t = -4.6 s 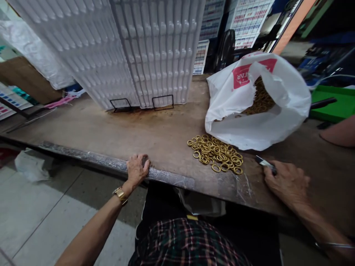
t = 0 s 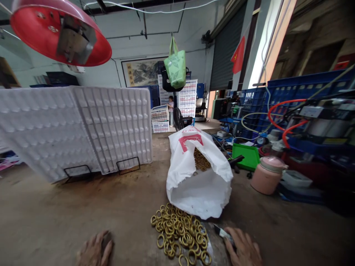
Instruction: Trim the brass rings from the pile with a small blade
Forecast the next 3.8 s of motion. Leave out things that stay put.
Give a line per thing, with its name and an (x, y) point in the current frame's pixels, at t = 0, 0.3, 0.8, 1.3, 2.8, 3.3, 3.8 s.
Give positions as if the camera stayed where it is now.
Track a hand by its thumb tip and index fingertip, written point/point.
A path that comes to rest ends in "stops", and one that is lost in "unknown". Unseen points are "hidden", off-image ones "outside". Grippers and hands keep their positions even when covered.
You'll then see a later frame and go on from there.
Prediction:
left hand: (108, 241)/(108, 231) (138, 224)/(135, 211) (166, 216)/(166, 205) (171, 222)/(172, 216) unknown

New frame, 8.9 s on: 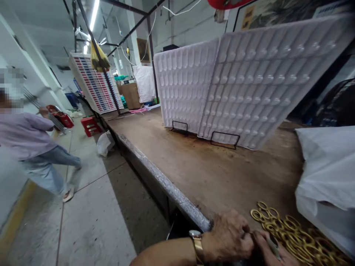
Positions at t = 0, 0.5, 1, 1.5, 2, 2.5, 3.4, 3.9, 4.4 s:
small blade with white wrapped handle: hidden hidden hidden (291, 263) outside outside outside outside (259, 237)
brass ring: hidden hidden hidden hidden outside (269, 263) (269, 259) (263, 259) outside
left hand: (250, 239)/(248, 232) (254, 240)/(259, 235) (257, 243)/(265, 245) (279, 260)/outside outside (270, 263)/outside (271, 263)/outside (264, 262)/outside outside

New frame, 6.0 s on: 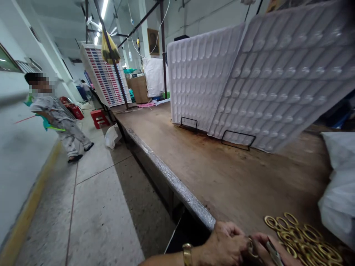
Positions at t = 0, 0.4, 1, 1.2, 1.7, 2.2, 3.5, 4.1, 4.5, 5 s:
small blade with white wrapped handle: hidden hidden hidden outside outside outside (272, 220) (281, 223) (322, 265) outside
brass ring: hidden hidden hidden hidden hidden hidden outside (249, 259) hidden hidden
brass ring: (252, 248) (259, 253) (268, 258) (270, 260) outside outside (262, 265) (254, 254) hidden hidden
left hand: (250, 240)/(247, 244) (256, 253)/(262, 257) (268, 261)/outside outside outside outside (266, 258)/(261, 259) (265, 245)/(255, 250) (296, 250)/(280, 242) (302, 265)/outside

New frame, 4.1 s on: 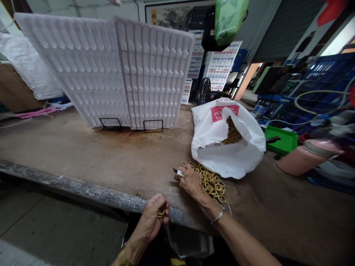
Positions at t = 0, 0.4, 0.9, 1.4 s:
small blade with white wrapped handle: (179, 172) (191, 183) (191, 186) (189, 188)
left hand: (166, 195)/(165, 203) (179, 185)/(177, 185) (183, 190)/(185, 192) (180, 190)/(179, 197)
right hand: (182, 175)/(179, 173) (185, 181)/(183, 183) (183, 183)/(187, 192) (183, 184)/(183, 192)

